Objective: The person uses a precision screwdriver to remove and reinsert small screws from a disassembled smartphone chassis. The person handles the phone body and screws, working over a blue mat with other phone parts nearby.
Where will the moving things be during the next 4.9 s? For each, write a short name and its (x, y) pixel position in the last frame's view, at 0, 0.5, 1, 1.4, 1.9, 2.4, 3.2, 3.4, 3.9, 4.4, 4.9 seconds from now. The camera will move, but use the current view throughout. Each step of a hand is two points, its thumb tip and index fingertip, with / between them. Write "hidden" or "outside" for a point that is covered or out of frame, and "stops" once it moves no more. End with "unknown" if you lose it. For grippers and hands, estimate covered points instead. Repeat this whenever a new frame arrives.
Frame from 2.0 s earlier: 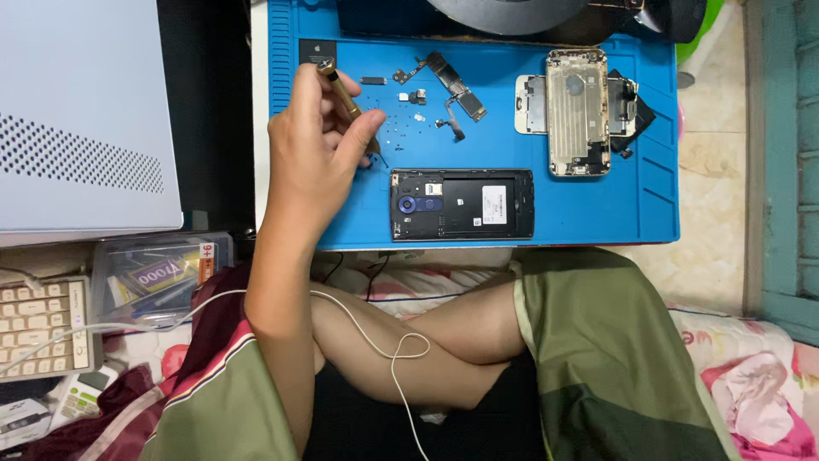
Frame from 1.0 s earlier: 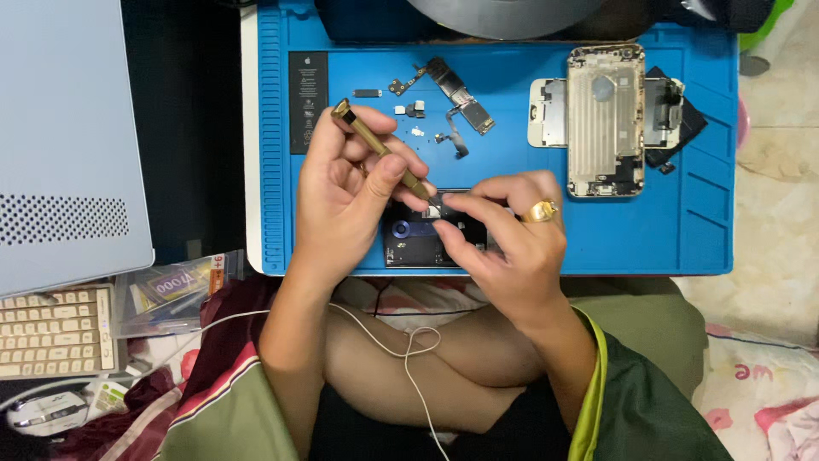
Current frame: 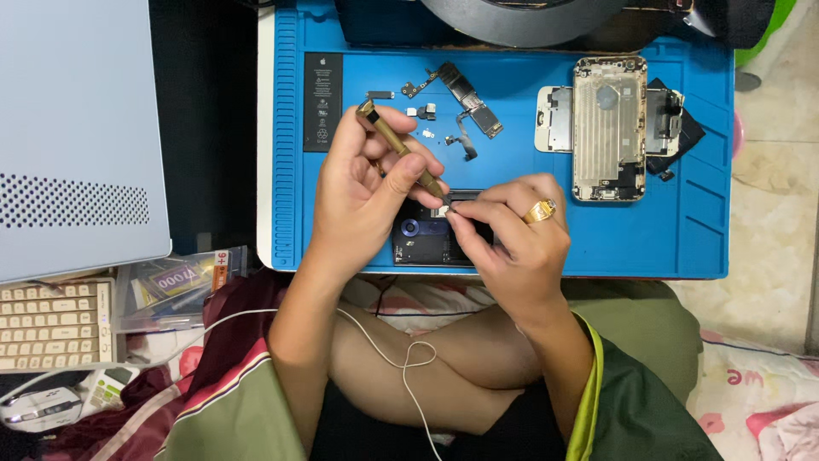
gold precision screwdriver: (402, 151) (391, 158) (381, 156) (382, 156) (388, 174) (388, 168) (383, 172) (387, 166) (389, 173) (385, 159) (350, 131)
left hand: (421, 155)/(409, 133) (428, 167)/(398, 147) (406, 173)/(377, 116) (406, 172)/(383, 114) (407, 176)/(406, 157) (394, 166)/(408, 146) (411, 172)/(403, 148) (389, 166)/(406, 142) (414, 173)/(407, 151) (399, 175)/(411, 124) (367, 143)/(347, 76)
right hand: (452, 201)/(459, 212) (445, 198)/(457, 192) (411, 245)/(427, 197) (411, 240)/(427, 197) (411, 235)/(426, 195) (414, 233)/(427, 198) (416, 231)/(427, 198) (415, 234)/(426, 197) (415, 231)/(426, 198) (414, 231)/(427, 197) (425, 222)/(430, 197)

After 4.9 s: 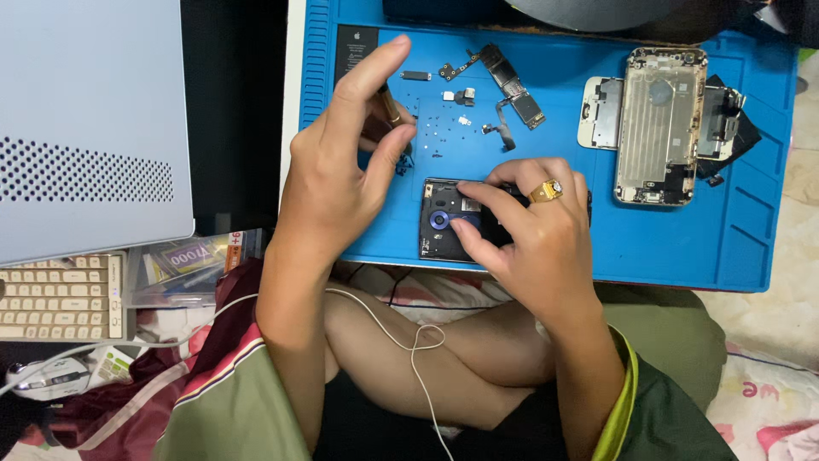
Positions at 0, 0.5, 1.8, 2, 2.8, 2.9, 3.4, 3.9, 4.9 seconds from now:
gold precision screwdriver: (390, 113) (395, 118) (454, 147) (434, 140) (434, 137) (435, 139) (441, 153) (444, 159) (447, 166)
left hand: (405, 127)/(395, 51) (415, 128)/(372, 38) (474, 169)/(461, 93) (449, 153)/(427, 88) (446, 153)/(436, 90) (447, 156)/(440, 91) (450, 150)/(463, 120) (467, 162)/(474, 136) (475, 167)/(479, 140)
right hand: (456, 214)/(464, 189) (467, 201)/(473, 180) (474, 196)/(487, 198) (463, 203)/(480, 185) (470, 198)/(473, 189) (469, 200)/(472, 188) (473, 197)/(474, 188) (476, 197)/(472, 188) (505, 197)/(482, 183)

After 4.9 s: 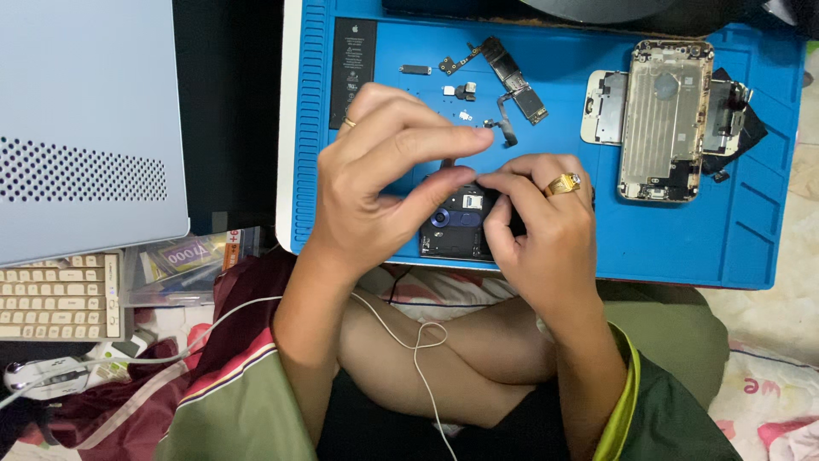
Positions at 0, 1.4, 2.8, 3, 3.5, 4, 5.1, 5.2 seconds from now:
gold precision screwdriver: (448, 163) (442, 169) (381, 110) (381, 109) (382, 107) (383, 103) (441, 136) (442, 136)
left hand: (476, 163)/(481, 136) (470, 159)/(483, 143) (390, 112)/(371, 35) (392, 110)/(373, 34) (392, 105)/(371, 31) (390, 105)/(372, 33) (451, 133)/(421, 55) (452, 135)/(422, 57)
right hand: (507, 194)/(484, 180) (513, 194)/(488, 194) (511, 194)/(488, 194) (514, 195)/(489, 195) (508, 191)/(488, 191) (502, 188)/(487, 183) (476, 194)/(485, 198) (474, 194)/(486, 198)

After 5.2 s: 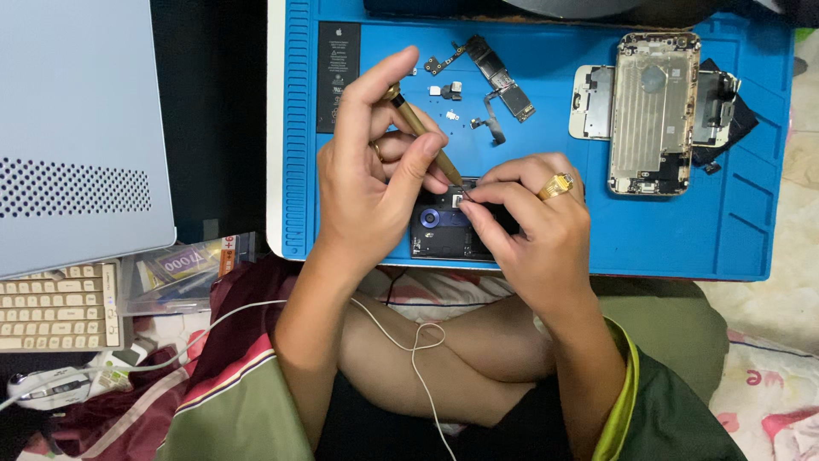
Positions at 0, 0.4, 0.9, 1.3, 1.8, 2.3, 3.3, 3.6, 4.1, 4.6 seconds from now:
gold precision screwdriver: (425, 137) (426, 139) (429, 143) (428, 142) (424, 135) (433, 135) (424, 148) (428, 151) (433, 159) (439, 184)
left hand: (436, 135)/(402, 59) (436, 139)/(411, 65) (439, 141)/(414, 70) (437, 141)/(414, 68) (437, 140)/(397, 89) (445, 145)/(413, 94) (436, 155)/(415, 103) (440, 159)/(421, 108) (450, 166)/(441, 122) (460, 184)/(460, 169)
right hand: (462, 193)/(474, 198) (462, 194)/(474, 198) (461, 194)/(473, 193) (461, 192)/(473, 194) (496, 172)/(497, 175) (503, 169)/(500, 169) (493, 171)/(504, 182) stops

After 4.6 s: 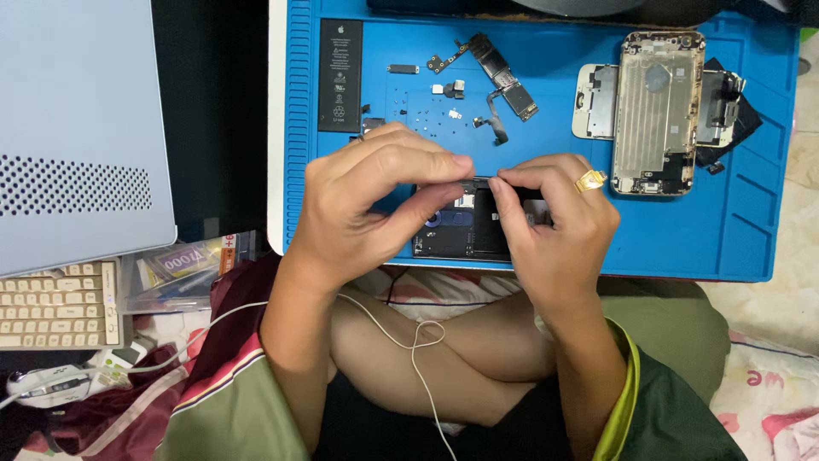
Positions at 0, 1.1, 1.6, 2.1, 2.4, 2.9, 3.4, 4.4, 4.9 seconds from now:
gold precision screwdriver: (443, 183) (446, 189) (455, 187) (457, 193) (456, 190) (451, 195) (448, 196) (441, 140) (443, 143)
left hand: (463, 183)/(463, 168) (479, 198)/(461, 182) (464, 184)/(472, 176) (483, 211)/(472, 190) (475, 192)/(471, 181) (483, 203)/(464, 190) (477, 205)/(461, 195) (463, 161)/(408, 81) (466, 165)/(413, 82)
right hand: (498, 171)/(505, 181) (498, 170)/(506, 182) (497, 172)/(505, 183) (497, 171)/(505, 182) (497, 172)/(506, 183) (497, 170)/(504, 182) (497, 171)/(504, 182) (479, 183)/(493, 197) (476, 184)/(493, 198)

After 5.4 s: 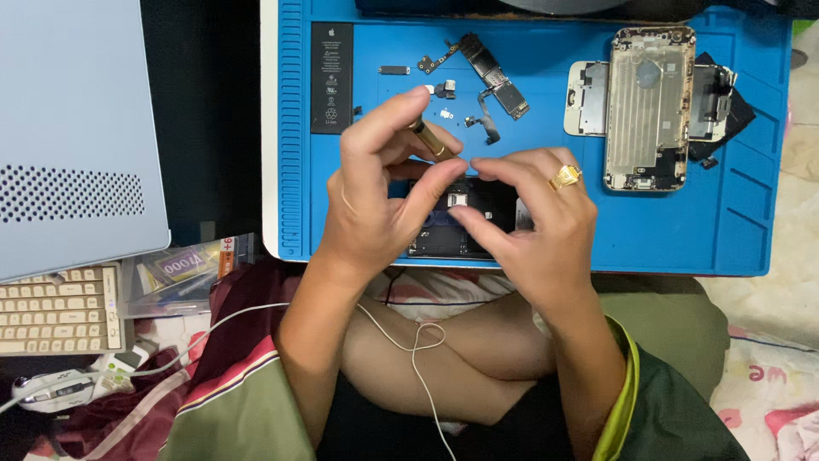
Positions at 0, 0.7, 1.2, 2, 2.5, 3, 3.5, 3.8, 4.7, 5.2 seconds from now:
gold precision screwdriver: (435, 146) (452, 155) (472, 177) (481, 175) (481, 172) (483, 176) (482, 176) (484, 179) (377, 114) (363, 103)
left hand: (460, 167)/(412, 105) (471, 173)/(444, 118) (476, 176)/(502, 156) (490, 177)/(506, 147) (477, 174)/(508, 150) (481, 172)/(515, 150) (490, 180)/(513, 149) (470, 173)/(516, 151) (387, 122)/(348, 58) (372, 111)/(344, 44)
right hand: (450, 198)/(476, 166) (436, 218)/(477, 156) (439, 214)/(493, 167) (449, 210)/(490, 164) (453, 208)/(489, 171) (457, 210)/(492, 169) (465, 209)/(486, 163) (461, 206)/(492, 171) (435, 219)/(474, 160) (438, 215)/(473, 160)

